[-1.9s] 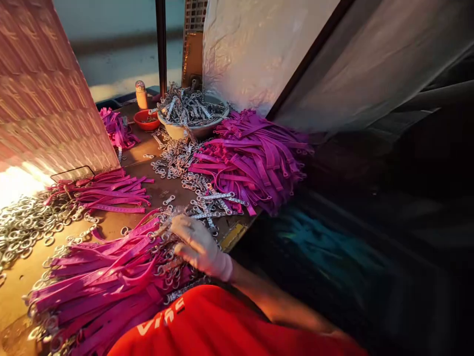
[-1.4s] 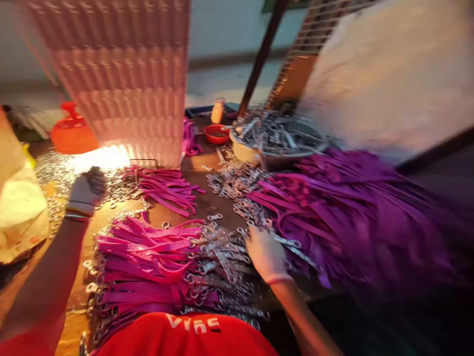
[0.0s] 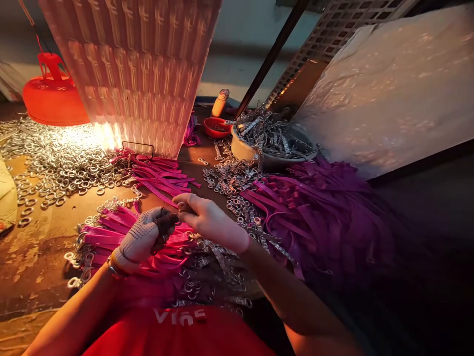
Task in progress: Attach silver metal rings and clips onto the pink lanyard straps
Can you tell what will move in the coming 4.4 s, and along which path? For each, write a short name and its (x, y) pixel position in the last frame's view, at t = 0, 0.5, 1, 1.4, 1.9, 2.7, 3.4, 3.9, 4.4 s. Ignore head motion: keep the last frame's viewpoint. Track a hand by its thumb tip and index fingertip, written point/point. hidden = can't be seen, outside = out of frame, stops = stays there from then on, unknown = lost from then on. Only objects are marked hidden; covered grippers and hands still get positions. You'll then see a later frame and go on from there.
handful of silver rings: (159, 240) (162, 251) hidden hidden hidden hidden hidden hidden (135, 229)
silver metal clip: (178, 210) (186, 217) (193, 240) (212, 210) (194, 221) (171, 223) (173, 232) (169, 224) hidden
pink lanyard strap: hidden hidden hidden hidden (174, 198) (163, 255) (164, 245) (161, 251) (171, 224)
left hand: (180, 216)/(172, 229) (181, 220)/(177, 234) (195, 239)/(184, 249) (204, 205)/(198, 212) (183, 195)/(178, 205) (178, 244)/(169, 249) (176, 247)/(172, 253) (165, 237)/(162, 238) (149, 204)/(151, 207)
right hand: (185, 214)/(172, 205) (190, 222)/(178, 207) (189, 241)/(198, 247) (213, 214)/(205, 216) (198, 223)/(191, 217) (177, 229)/(171, 220) (181, 246)/(177, 230) (177, 237)/(175, 230) (243, 226)/(244, 225)

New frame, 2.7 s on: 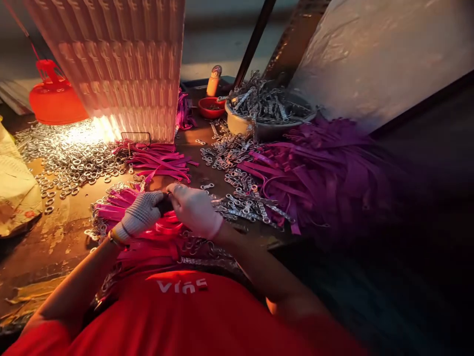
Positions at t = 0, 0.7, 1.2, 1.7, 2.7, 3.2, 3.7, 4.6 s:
silver metal clip: (167, 195) (171, 204) (166, 197) hidden hidden hidden hidden hidden
silver metal clip: hidden hidden hidden (241, 190) (154, 201) (158, 186) (175, 185) (200, 182)
pink lanyard strap: (161, 220) (164, 215) (160, 218) (167, 196) hidden hidden hidden hidden
left hand: (173, 209)/(166, 214) (173, 214)/(171, 220) (162, 205)/(160, 209) (146, 180)/(147, 182) unknown
right hand: (171, 198)/(167, 193) (178, 215)/(174, 203) (173, 206)/(173, 202) (238, 195)/(239, 194) (160, 206)/(150, 202) (160, 188)/(156, 181) (176, 189)/(171, 180) (199, 183)/(197, 191)

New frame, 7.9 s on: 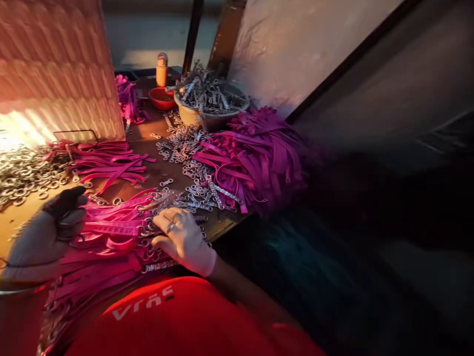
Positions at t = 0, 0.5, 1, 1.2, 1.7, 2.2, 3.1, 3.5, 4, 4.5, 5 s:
handful of silver rings: (68, 225) (119, 203) (113, 222) (112, 227) (102, 238) hidden hidden hidden hidden hidden hidden
silver metal clip: hidden hidden (197, 192) (149, 193) (121, 207) (121, 207) (151, 178) (148, 184) (126, 205) (121, 211) (94, 195)
pink lanyard strap: hidden hidden hidden hidden hidden hidden (107, 165) (108, 158) (98, 198) (95, 204) (79, 216)
left hand: (72, 197)/(87, 197) (121, 187)/(125, 183) (119, 202)/(119, 189) (114, 206)/(118, 193) (106, 214)/(102, 198) (117, 220)/(117, 208) (153, 153)/(149, 155) (146, 160)/(144, 164) (123, 207)/(118, 218) (117, 217)/(120, 221) unknown
right hand: (156, 233)/(157, 216) (192, 202)/(184, 198) (201, 190)/(196, 190) (164, 195)/(154, 188) (117, 216)/(120, 198) (124, 212)/(123, 217) (151, 179)/(144, 181) (151, 185)/(143, 181) (133, 207)/(128, 204) (124, 210)/(125, 208) (98, 198)/(95, 194)

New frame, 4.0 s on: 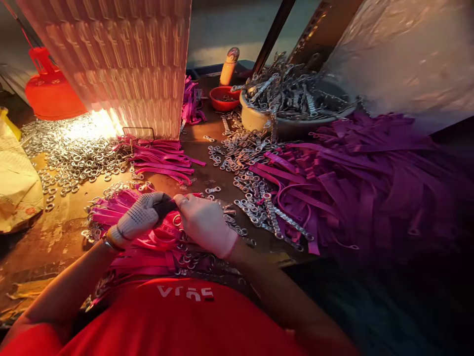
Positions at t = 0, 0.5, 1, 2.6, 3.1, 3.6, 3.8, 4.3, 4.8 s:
silver metal clip: (176, 202) (170, 206) (154, 188) (166, 221) (195, 214) hidden hidden hidden hidden
silver metal clip: hidden hidden hidden hidden hidden (259, 198) (253, 198) (175, 212) (188, 218)
pink lanyard strap: (154, 190) (149, 194) (139, 203) (148, 209) (145, 213) hidden hidden hidden hidden
left hand: (175, 204)/(168, 213) (167, 211)/(167, 215) unknown
right hand: (182, 206)/(176, 201) (173, 206)/(173, 204) (157, 192)/(155, 187) (160, 228)/(172, 219) (206, 213)/(213, 208) (259, 200)/(261, 194) (254, 200)/(252, 193) (191, 225)/(174, 211) (184, 222)/(191, 226)

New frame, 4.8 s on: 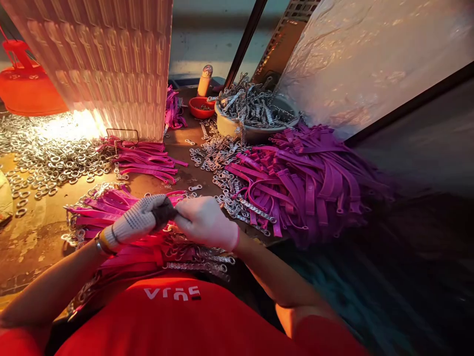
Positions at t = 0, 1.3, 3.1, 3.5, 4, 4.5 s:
handful of silver rings: hidden hidden (122, 211) (133, 222) (132, 231) hidden
silver metal clip: (175, 211) (159, 193) hidden hidden hidden hidden
silver metal clip: hidden hidden (238, 198) (173, 198) (148, 198) (132, 206)
pink lanyard strap: hidden (150, 212) (154, 201) hidden hidden hidden
left hand: (174, 215)/(167, 219) (158, 199)/(153, 205) (131, 184)/(142, 195) (148, 205)/(153, 198) (144, 204)/(150, 208) (141, 208)/(141, 223)
right hand: (172, 215)/(178, 219) (163, 198)/(160, 194) (241, 201)/(243, 198) (179, 200)/(174, 194) (147, 197)/(148, 189) (143, 209)/(136, 200)

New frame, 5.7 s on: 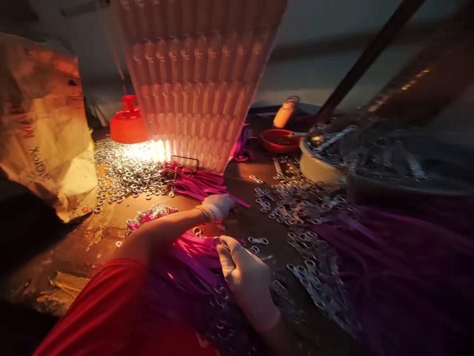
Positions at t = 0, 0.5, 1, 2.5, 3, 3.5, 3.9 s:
silver metal clip: (219, 241) (215, 243) (211, 241) hidden (218, 273) hidden hidden
pink lanyard strap: (211, 192) (205, 199) (199, 198) hidden (185, 251) (215, 233) hidden
left hand: (237, 205)/(232, 207) (227, 222)/(227, 223) (235, 221)/(232, 219) unknown

